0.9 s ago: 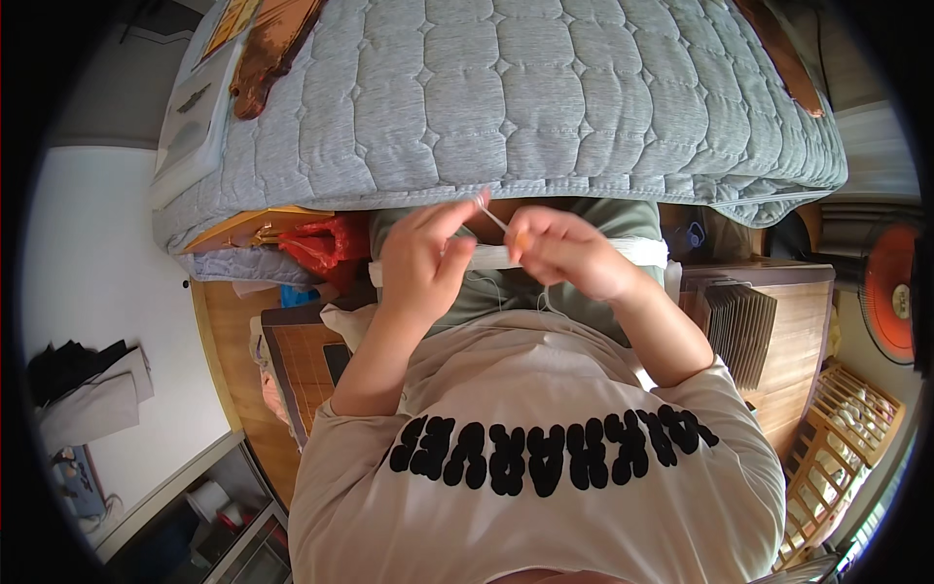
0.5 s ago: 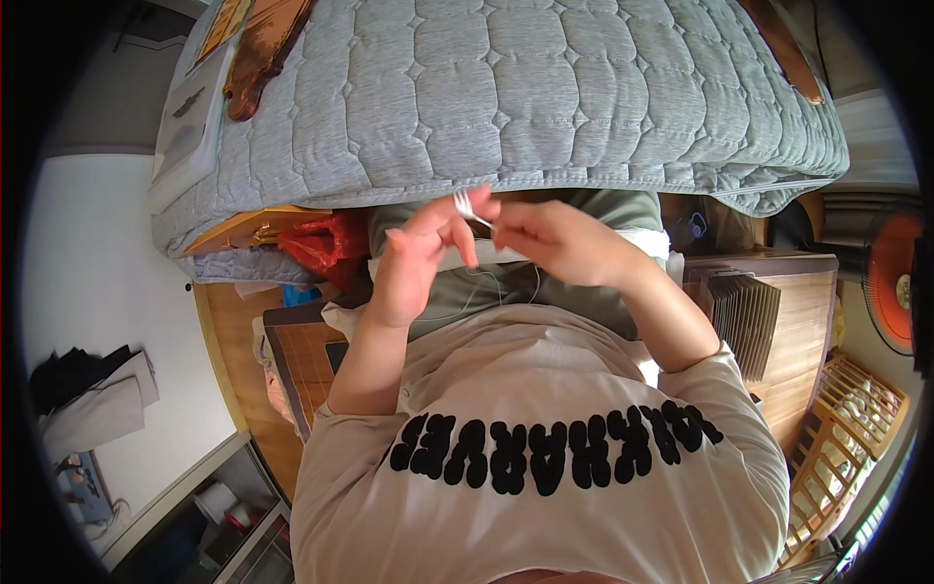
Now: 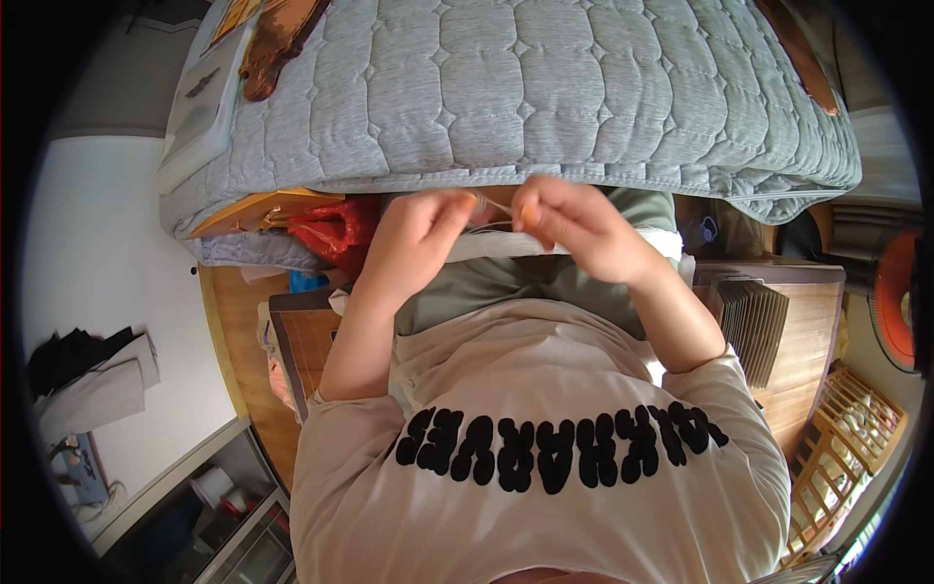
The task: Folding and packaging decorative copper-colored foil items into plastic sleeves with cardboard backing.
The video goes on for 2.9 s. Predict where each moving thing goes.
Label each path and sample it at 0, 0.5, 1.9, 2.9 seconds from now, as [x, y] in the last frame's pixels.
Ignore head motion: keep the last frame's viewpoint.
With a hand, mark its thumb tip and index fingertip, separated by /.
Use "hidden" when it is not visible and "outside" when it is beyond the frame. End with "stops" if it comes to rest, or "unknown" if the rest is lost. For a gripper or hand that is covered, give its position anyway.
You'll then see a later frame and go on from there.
small coil of white string: [482, 210] [463, 225] [499, 200] [542, 261]
left hand: [469, 193]/[480, 219] [421, 212]/[468, 242] [508, 221]/[517, 194] [542, 275]/[552, 268]
right hand: [520, 220]/[516, 232] [520, 210]/[517, 219] [507, 229]/[504, 238] [540, 243]/[548, 250]

